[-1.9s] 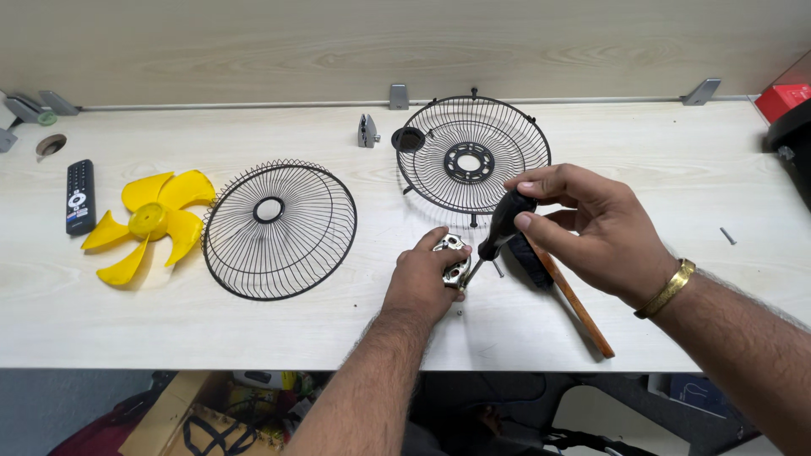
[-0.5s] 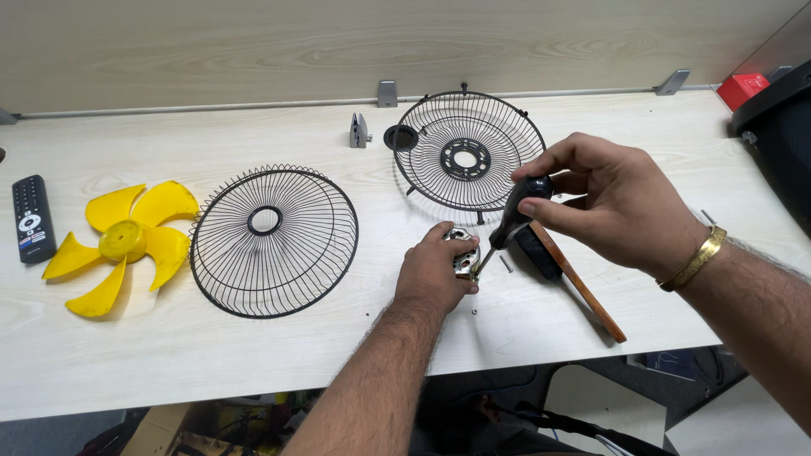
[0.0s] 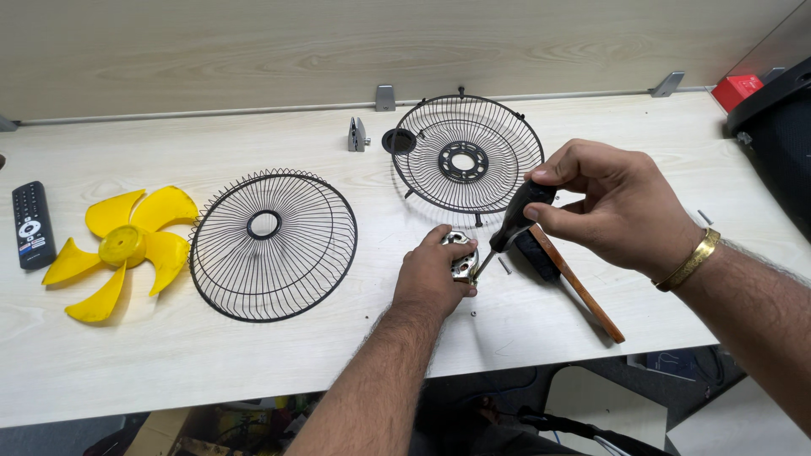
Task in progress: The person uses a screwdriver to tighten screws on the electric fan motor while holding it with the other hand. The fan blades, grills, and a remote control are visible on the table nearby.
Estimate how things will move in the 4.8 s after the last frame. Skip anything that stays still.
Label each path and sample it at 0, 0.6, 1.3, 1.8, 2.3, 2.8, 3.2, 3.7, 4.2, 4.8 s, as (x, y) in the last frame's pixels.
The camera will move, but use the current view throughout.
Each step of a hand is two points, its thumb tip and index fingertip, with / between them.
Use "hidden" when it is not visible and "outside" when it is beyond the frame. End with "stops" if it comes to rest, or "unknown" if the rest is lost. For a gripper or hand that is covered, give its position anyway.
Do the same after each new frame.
black-handled screwdriver: (509, 227) (509, 225) (505, 221) (502, 219) (500, 221) (494, 225) (492, 227) (489, 228) (499, 229) (493, 236)
right hand: (533, 214)/(535, 191) (526, 212)/(535, 189) (523, 209)/(520, 181) (515, 224)/(530, 191) (509, 224)/(527, 200) (501, 226)/(521, 205) (499, 228)/(516, 209) (494, 229)/(491, 191) (506, 232)/(516, 206) (495, 238)/(512, 221)

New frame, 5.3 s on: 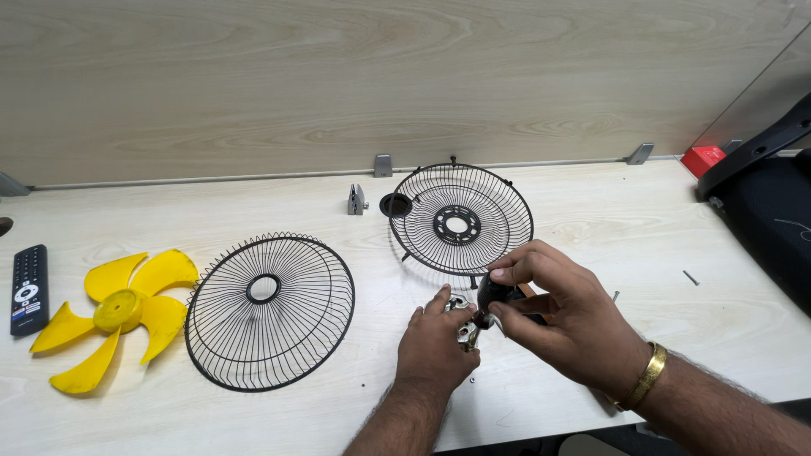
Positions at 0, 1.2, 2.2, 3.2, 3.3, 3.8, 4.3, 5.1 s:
black-handled screwdriver: (489, 305) (494, 292) stops
left hand: (473, 360)/(471, 313) (463, 358)/(462, 303) stops
right hand: (496, 310)/(505, 290) (508, 295)/(511, 264) (495, 283)/(502, 254) (487, 288)/(482, 256) (487, 289)/(481, 260) (491, 288)/(505, 259) (495, 290)/(509, 266) (501, 284)/(515, 272)

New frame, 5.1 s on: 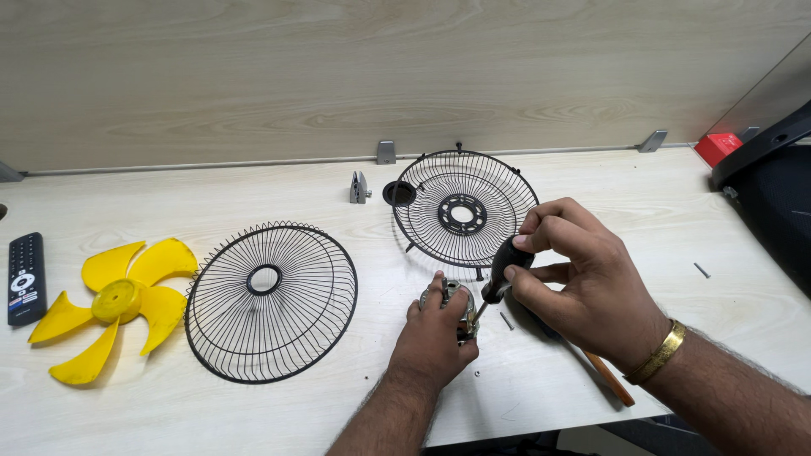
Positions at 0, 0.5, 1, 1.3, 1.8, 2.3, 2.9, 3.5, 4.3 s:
right hand: (509, 272)/(523, 260) (508, 264)/(523, 248) (523, 255)/(531, 249) (523, 262)/(520, 244) (512, 265)/(517, 251) (523, 252)/(530, 250) (503, 264)/(522, 260) (513, 258)/(512, 245) (509, 259)/(511, 222)

